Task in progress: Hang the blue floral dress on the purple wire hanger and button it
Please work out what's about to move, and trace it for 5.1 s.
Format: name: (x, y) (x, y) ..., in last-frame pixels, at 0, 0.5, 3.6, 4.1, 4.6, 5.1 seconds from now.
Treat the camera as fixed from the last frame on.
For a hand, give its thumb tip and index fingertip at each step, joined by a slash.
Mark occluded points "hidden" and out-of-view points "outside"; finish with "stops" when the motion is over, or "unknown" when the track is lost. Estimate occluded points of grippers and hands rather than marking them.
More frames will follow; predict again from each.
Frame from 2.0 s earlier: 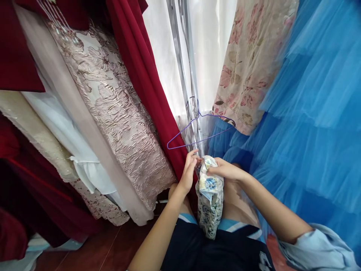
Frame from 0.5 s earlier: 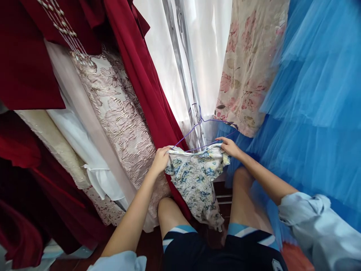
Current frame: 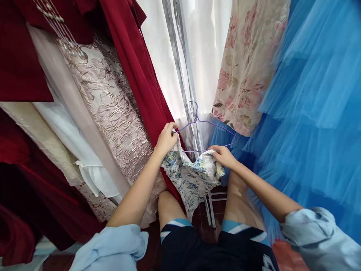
blue floral dress: (191, 173) (204, 175) hidden hidden (192, 170) (192, 171)
purple wire hanger: (200, 134) (205, 131) hidden hidden (191, 134) (191, 134)
left hand: (174, 135)/(178, 131) (175, 138)/(175, 143) unknown
right hand: (214, 153)/(207, 151) (238, 140)/(245, 125) (216, 242)/(204, 233) (218, 220)/(209, 221) (211, 183)/(210, 174) (204, 180)/(206, 186)

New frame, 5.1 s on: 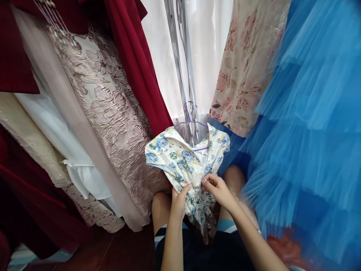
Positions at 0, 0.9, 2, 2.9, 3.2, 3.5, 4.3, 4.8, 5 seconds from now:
blue floral dress: (190, 172) (197, 168) (199, 172) (191, 163) (200, 169) (199, 188) (214, 189) (205, 185) (203, 182)
left hand: (192, 184)/(185, 173) (205, 190)/(205, 185) (190, 163)/(191, 159) (147, 133)/(150, 136) unknown
right hand: (202, 180)/(204, 187) (208, 191)/(209, 199) (195, 136)/(193, 142) (200, 166)/(199, 172) (199, 176)/(199, 183) (193, 188)/(188, 177) (214, 149)/(212, 149) (216, 141)/(215, 144) (217, 142)/(220, 146)

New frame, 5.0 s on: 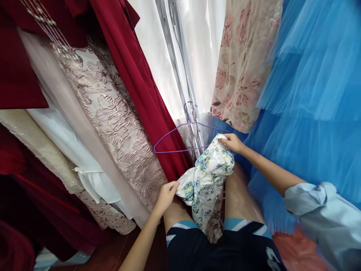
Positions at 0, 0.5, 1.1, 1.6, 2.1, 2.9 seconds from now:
blue floral dress: (208, 181) (197, 172) (192, 174) (186, 172) (187, 172) (191, 173)
left hand: (180, 183)/(178, 192) (154, 163)/(158, 159) (148, 152)/(149, 152) (142, 146)/(148, 137) (136, 142)/(144, 137) (153, 126)/(159, 126)
right hand: (219, 140)/(223, 144) (219, 141)/(225, 145) (216, 146)/(217, 150) (215, 147)/(218, 151) (215, 148)/(218, 153) (215, 149)/(218, 155)

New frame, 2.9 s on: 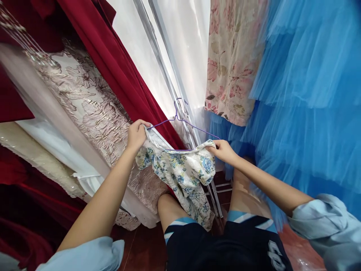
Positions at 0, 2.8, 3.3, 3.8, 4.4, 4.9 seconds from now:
blue floral dress: (183, 173) hidden hidden hidden (196, 167) (199, 166)
right hand: (208, 147)/(211, 152) (217, 194)/(213, 185) (215, 193)/(210, 192) (214, 188)/(211, 183) (201, 177)/(205, 185) (201, 185)/(206, 191)

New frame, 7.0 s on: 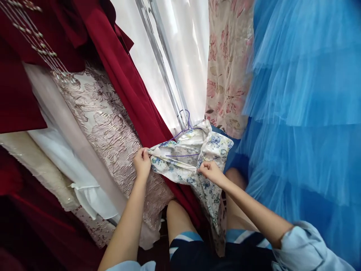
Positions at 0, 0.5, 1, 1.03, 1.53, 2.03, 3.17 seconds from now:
blue floral dress: (200, 166) (215, 171) (215, 172) (215, 173) (218, 177) (219, 197) (197, 182)
left hand: (148, 151)/(151, 150) (191, 168)/(193, 172) (208, 162)/(213, 162) (208, 163)/(214, 163) (207, 167)/(212, 175) (203, 182)/(203, 196) (157, 155)/(163, 152)
right hand: (200, 170)/(203, 174) (206, 183)/(202, 174) (203, 180)/(200, 178) (203, 181)/(200, 178) (205, 187)/(201, 183) (215, 178)/(215, 178) (214, 158)/(218, 158)

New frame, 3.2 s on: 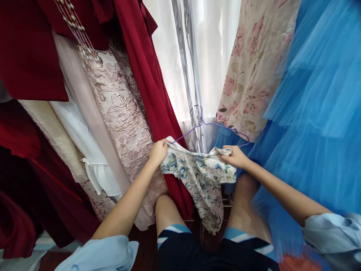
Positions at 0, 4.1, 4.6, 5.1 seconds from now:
blue floral dress: (201, 177) hidden hidden (195, 172)
right hand: (222, 157)/(225, 157) (211, 219)/(206, 229) (211, 217)/(206, 227) (211, 201)/(209, 200)

